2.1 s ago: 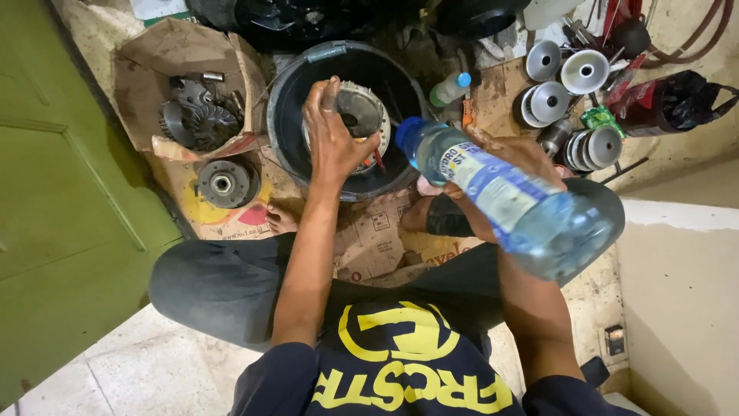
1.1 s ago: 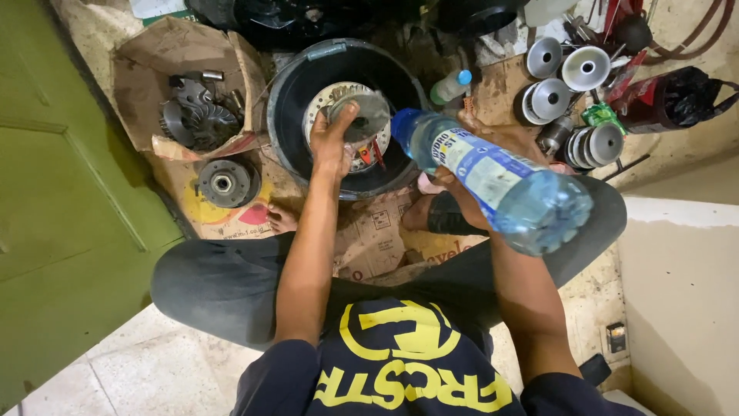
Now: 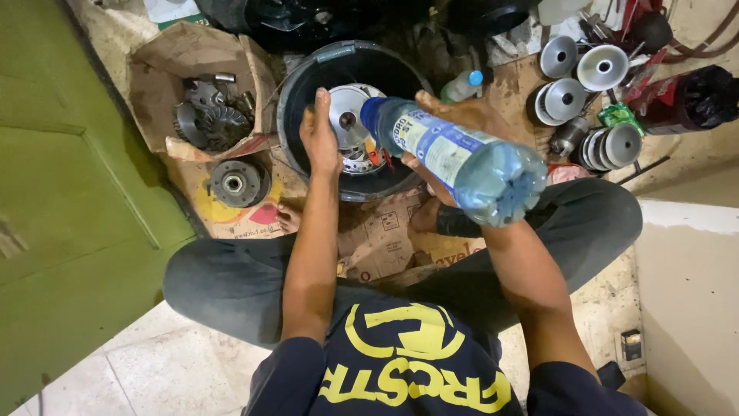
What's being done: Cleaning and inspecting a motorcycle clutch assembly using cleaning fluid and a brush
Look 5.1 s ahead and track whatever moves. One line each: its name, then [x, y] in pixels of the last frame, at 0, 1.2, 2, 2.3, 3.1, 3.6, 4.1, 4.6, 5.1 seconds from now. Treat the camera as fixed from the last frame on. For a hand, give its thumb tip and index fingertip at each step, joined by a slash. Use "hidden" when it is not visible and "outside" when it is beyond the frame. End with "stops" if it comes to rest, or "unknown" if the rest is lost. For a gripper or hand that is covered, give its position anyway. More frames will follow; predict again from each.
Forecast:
silver finned variator pulley: [348, 118] [344, 104] [338, 98] [344, 96] [349, 89] [351, 87] [350, 88] [333, 100] [340, 109]
clear plastic bottle with dark blue cap: [453, 157] [466, 176] [469, 179] [462, 179] [474, 174] [476, 174] [467, 171] [461, 165] [478, 158]
left hand: [328, 89]/[333, 103] [321, 109]/[323, 114] [311, 97]/[315, 98] [315, 84]/[323, 95] [319, 94]/[324, 98] [327, 106]/[323, 102] [339, 106]/[339, 82] [300, 95]/[303, 98] [304, 89]/[313, 102]
right hand: [447, 136]/[424, 106] [455, 187]/[453, 135] [439, 204]/[462, 148] [432, 181]/[452, 135] [462, 186]/[452, 159] [466, 161]/[445, 153] [427, 164]/[456, 128] [431, 164]/[453, 115] [454, 131]/[471, 98]

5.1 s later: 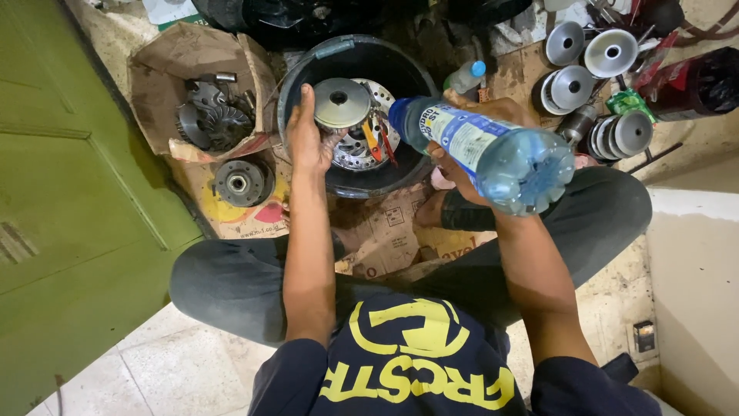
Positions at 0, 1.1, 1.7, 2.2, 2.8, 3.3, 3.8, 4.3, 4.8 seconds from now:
silver finned variator pulley: [341, 105] [341, 103] [342, 110] [342, 91] [347, 87] [343, 94] [353, 104] [400, 136] [393, 156]
clear plastic bottle with dark blue cap: [482, 150] [536, 74] [529, 80] [532, 74] [536, 65] stops
small dirty pink rag: [442, 179] [442, 179] [442, 179] [442, 179] [442, 179] [444, 184] [466, 172] [472, 152] [434, 157]
left hand: [303, 86]/[313, 99] [357, 105]/[341, 102] [347, 107]/[339, 104] [353, 95]/[341, 88] [358, 95]/[341, 94] [355, 87]/[339, 87] [366, 109]/[359, 105] [407, 169]/[393, 155] [396, 174]/[393, 161]
right hand: [456, 124]/[473, 89] [568, 60]/[522, 66] [526, 64]/[529, 70] unknown

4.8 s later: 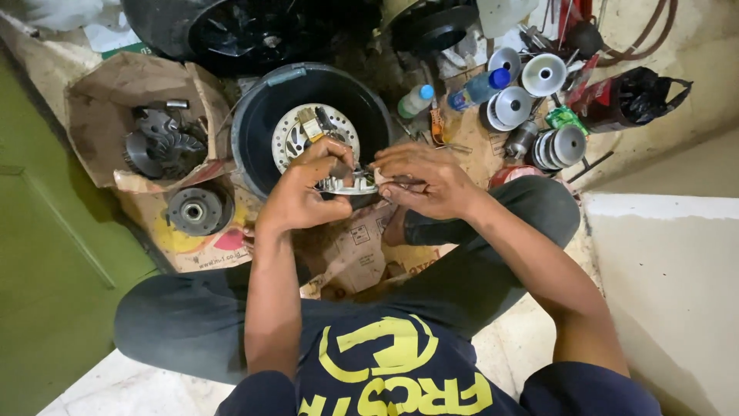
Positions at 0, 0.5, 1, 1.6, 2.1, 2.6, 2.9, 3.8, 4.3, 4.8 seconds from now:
silver finned variator pulley: [345, 181] [350, 170] [342, 145] [322, 152] [317, 157] [333, 173] [353, 184] [380, 165] [361, 173] [367, 168]
small dirty pink rag: [387, 179] [385, 167] [367, 174] [385, 144] [385, 183] [402, 201] [407, 159] [420, 133] [402, 141] [412, 130]
small yellow-handled screwdriver: [417, 164] [417, 164] [417, 164] hidden hidden hidden hidden hidden [416, 153] [452, 136]
left hand: [350, 198]/[346, 186] [348, 179]/[346, 164] [323, 157]/[352, 122] [281, 165]/[328, 97] [266, 151]/[325, 105] [298, 165]/[357, 131] [323, 180]/[342, 172] [360, 162]/[391, 136] [331, 179]/[373, 143] [335, 171]/[390, 135]
right hand: [379, 189]/[380, 176] [380, 169]/[378, 162] [361, 167]/[360, 158] [394, 150]/[391, 127] [396, 174]/[395, 172] [423, 196]/[431, 192] [410, 167]/[413, 160] [454, 142]/[451, 147] [429, 157]/[429, 158] [520, 149]/[488, 145]

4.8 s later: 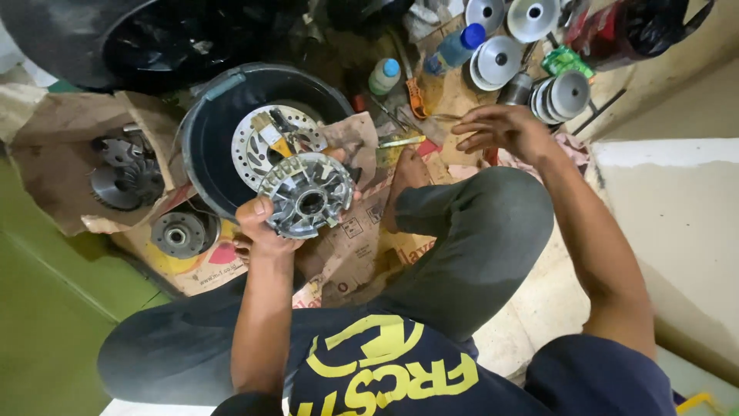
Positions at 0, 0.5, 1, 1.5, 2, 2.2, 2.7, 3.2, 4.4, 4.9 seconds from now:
silver finned variator pulley: [306, 196] [284, 232] [285, 236] [274, 231] [273, 213] [285, 220] [303, 222] [286, 221] [275, 201] [262, 201]
small dirty pink rag: [352, 142] [345, 175] [345, 181] [330, 177] [327, 164] [328, 166] [344, 162] [351, 168] [313, 239] [309, 226]
small yellow-handled screwdriver: [398, 142] [391, 175] [376, 197] [365, 204] [386, 177] [374, 180] [375, 179] [372, 186] [308, 235] [304, 212]
left hand: [265, 211]/[329, 151] [234, 233]/[296, 182] [224, 228]/[290, 190] [210, 211]/[294, 168] [220, 208]/[276, 152] [228, 216]/[280, 157] [252, 217]/[311, 174] [223, 209]/[295, 167] [225, 199]/[301, 154] [212, 185]/[280, 181]
right hand: [500, 123]/[464, 121] [416, 156]/[399, 141] [373, 198]/[372, 184] [335, 201]/[385, 205] [356, 173]/[368, 207] [364, 165]/[366, 200] [379, 172]/[370, 146] [385, 174]/[363, 163] [350, 234]/[328, 213] [313, 239]/[317, 196]

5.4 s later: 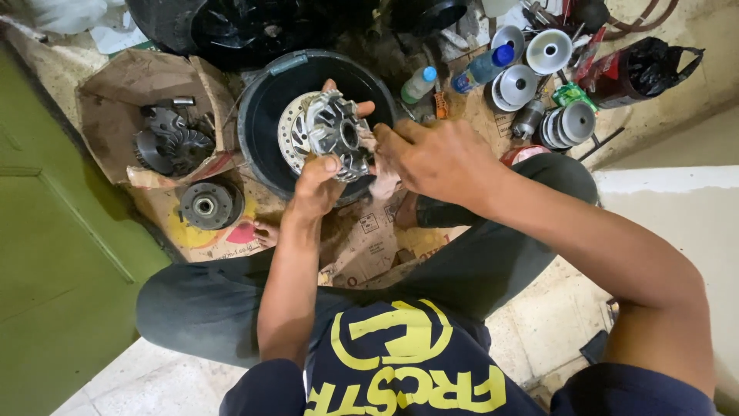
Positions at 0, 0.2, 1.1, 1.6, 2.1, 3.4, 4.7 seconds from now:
small dirty pink rag: [385, 176] [376, 166] [375, 173] [365, 169] [365, 163] [370, 158] [355, 164]
left hand: [336, 170]/[331, 87] [298, 131]/[350, 88] [294, 120]/[355, 109] [290, 114]/[352, 111] [305, 115]/[362, 112] [288, 123]/[346, 101] [300, 132]/[349, 116]
right hand: [396, 160]/[389, 145] [395, 158]/[368, 135] [390, 166]/[369, 155] [383, 163]/[358, 151] [400, 175]/[373, 155] [392, 161]/[396, 155] [370, 168]/[373, 166]

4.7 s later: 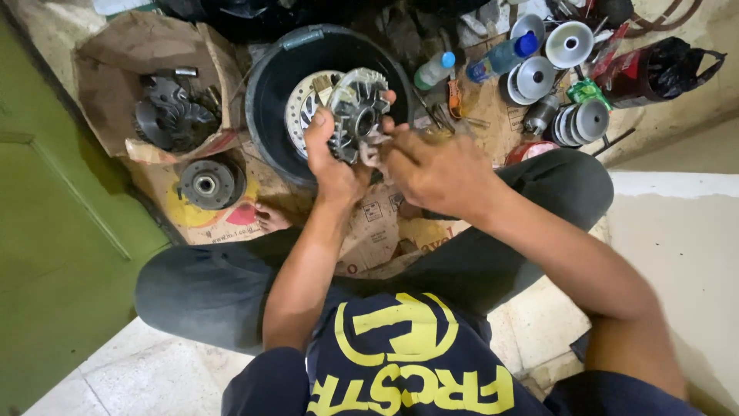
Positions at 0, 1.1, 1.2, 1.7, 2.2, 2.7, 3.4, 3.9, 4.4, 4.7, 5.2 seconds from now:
silver finned variator pulley: [358, 116] [340, 116] [341, 116] [339, 121] [326, 109] [338, 115] [324, 101] [320, 101] [316, 105] [306, 103] [316, 105]
small dirty pink rag: [374, 153] [365, 152] [364, 167] [359, 154] [358, 155] [364, 161] [360, 153] [357, 148] [355, 151] [346, 150] [352, 156]
small yellow-handled screwdriver: [390, 139] hidden hidden hidden [369, 138] [374, 145] [366, 128] [368, 135] [361, 133] [368, 143] [415, 142]
left hand: [319, 116]/[371, 101] [284, 118]/[354, 79] [280, 113]/[360, 79] [308, 146]/[346, 80] [293, 123]/[338, 72] [318, 134]/[343, 75] [332, 122]/[374, 103] [349, 133]/[366, 90] [314, 158]/[355, 78] [256, 145]/[340, 72] [279, 132]/[352, 81]
right hand: [390, 158]/[393, 156] [386, 165]/[387, 164] [385, 165]/[385, 167] [375, 163]/[377, 155] [391, 166]/[371, 135] [392, 164]/[384, 141] [389, 153]/[372, 130] [392, 158]/[377, 135] [387, 161]/[367, 139] [388, 155]/[363, 137] [382, 168]/[362, 138]

